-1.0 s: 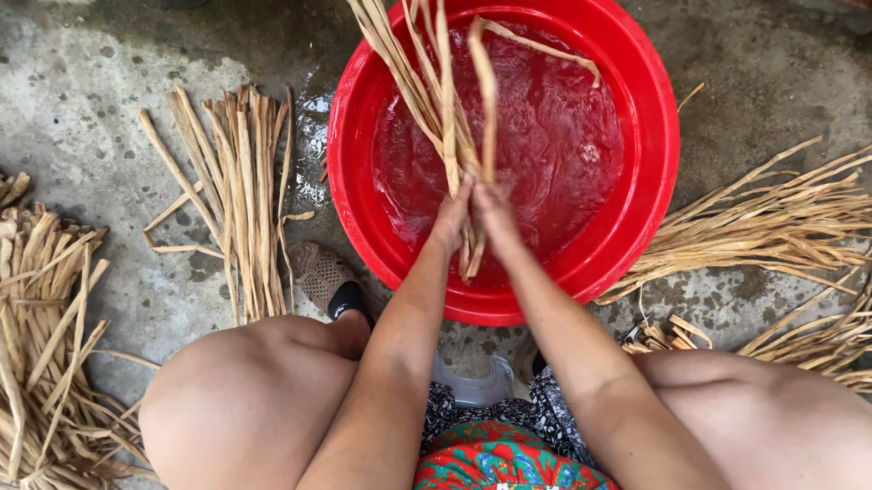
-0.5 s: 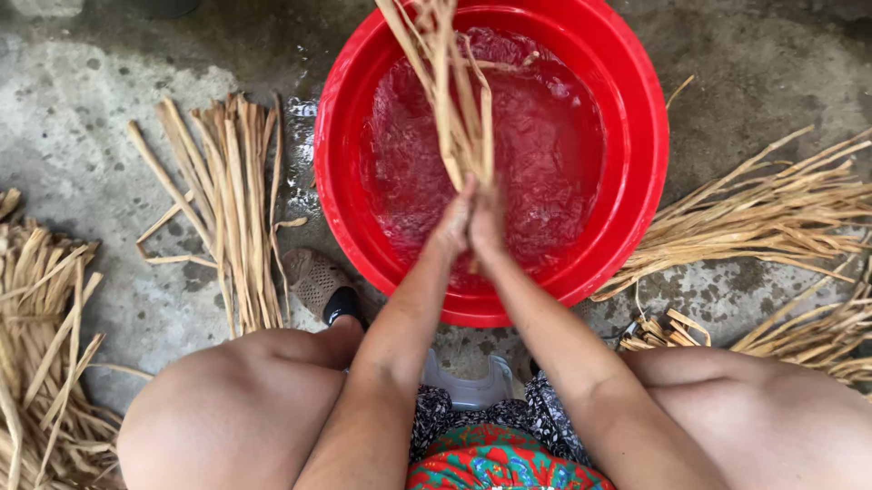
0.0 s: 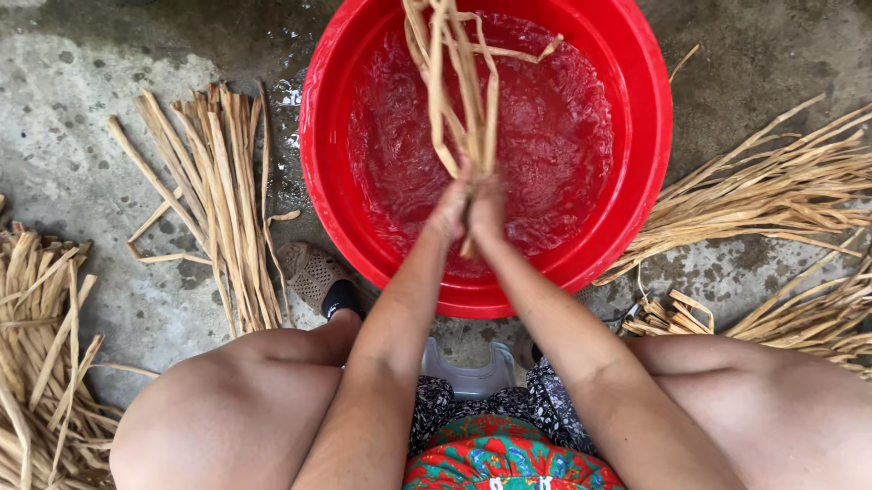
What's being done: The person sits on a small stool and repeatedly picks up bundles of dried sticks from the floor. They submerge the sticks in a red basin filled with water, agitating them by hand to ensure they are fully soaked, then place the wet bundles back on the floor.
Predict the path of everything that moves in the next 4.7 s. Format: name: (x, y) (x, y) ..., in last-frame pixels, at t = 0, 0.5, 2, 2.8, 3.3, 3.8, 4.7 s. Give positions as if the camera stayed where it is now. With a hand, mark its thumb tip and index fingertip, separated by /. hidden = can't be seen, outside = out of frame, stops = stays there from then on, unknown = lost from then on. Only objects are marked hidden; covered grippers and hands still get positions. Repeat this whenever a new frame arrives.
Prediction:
bundle of dried tan stalks: (466, 125) (464, 95) (451, 120) (523, 167) (481, 164) (488, 177) (436, 217)
left hand: (460, 153)/(484, 170) (486, 172)/(476, 173) (449, 135)/(483, 150) (496, 199)/(490, 193) (467, 133)/(494, 145) (484, 140)/(496, 143) (479, 178)/(453, 153)
right hand: (475, 176)/(479, 163) (487, 169)/(494, 158) (457, 155)/(458, 147) (505, 153)/(506, 153) (465, 123)/(470, 119) (480, 142)/(491, 122) (443, 149)/(449, 140)

